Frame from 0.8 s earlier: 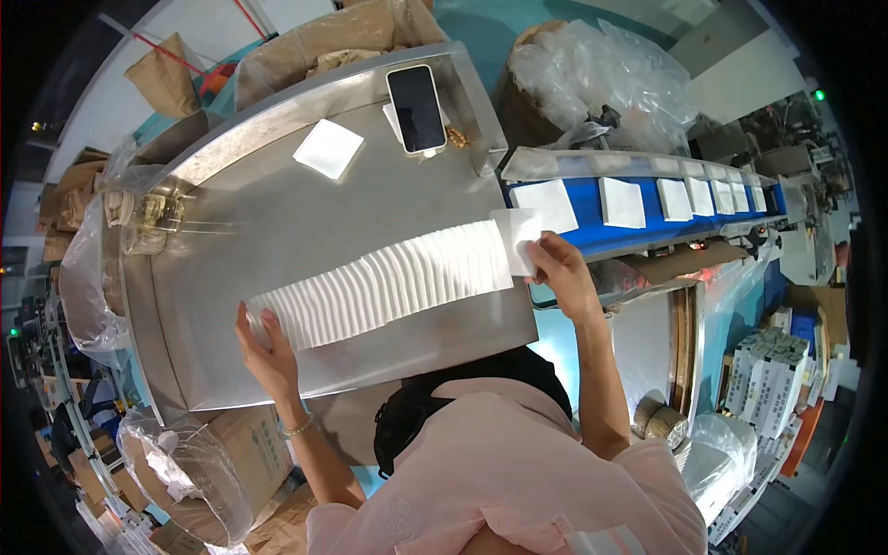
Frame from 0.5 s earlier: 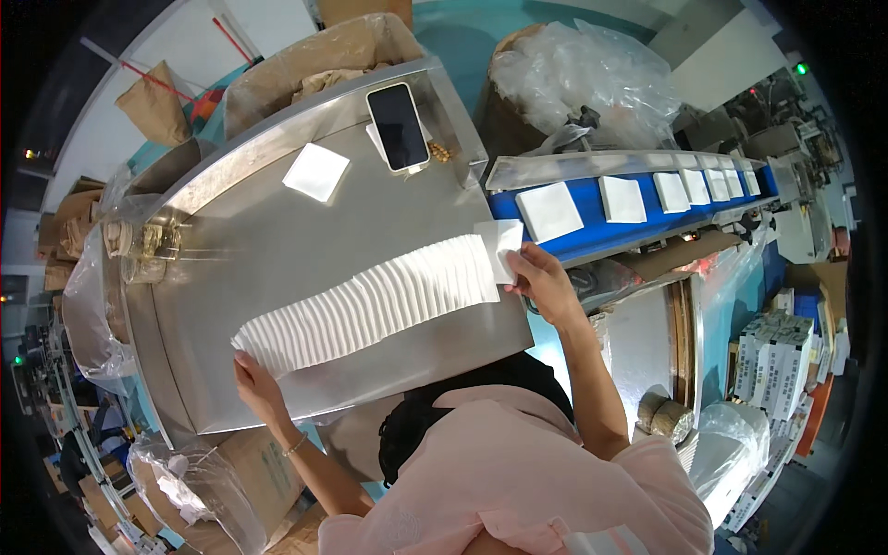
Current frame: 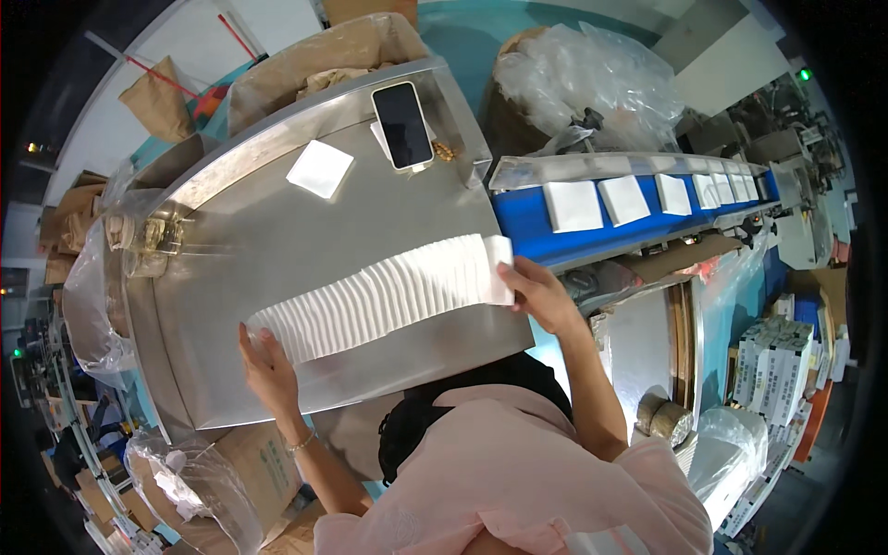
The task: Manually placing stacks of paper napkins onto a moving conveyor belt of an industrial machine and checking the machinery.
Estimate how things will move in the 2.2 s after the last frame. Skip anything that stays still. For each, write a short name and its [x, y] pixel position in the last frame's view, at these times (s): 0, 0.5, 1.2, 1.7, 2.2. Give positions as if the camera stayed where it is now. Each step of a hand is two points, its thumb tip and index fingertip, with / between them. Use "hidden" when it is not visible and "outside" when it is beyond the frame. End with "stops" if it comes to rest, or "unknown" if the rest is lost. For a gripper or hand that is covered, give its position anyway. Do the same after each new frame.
long row of overlapping white napkins: [372, 301] [381, 298] [381, 298] [380, 302] [390, 290]
left hand: [263, 334]/[240, 327] [281, 332]/[249, 323] [293, 329]/[257, 318] [298, 330]/[262, 320] [258, 338]/[255, 328]
right hand: [504, 261]/[497, 264] [516, 256]/[506, 259] [490, 262]/[489, 254] [481, 263]/[483, 258] [509, 245]/[506, 241]

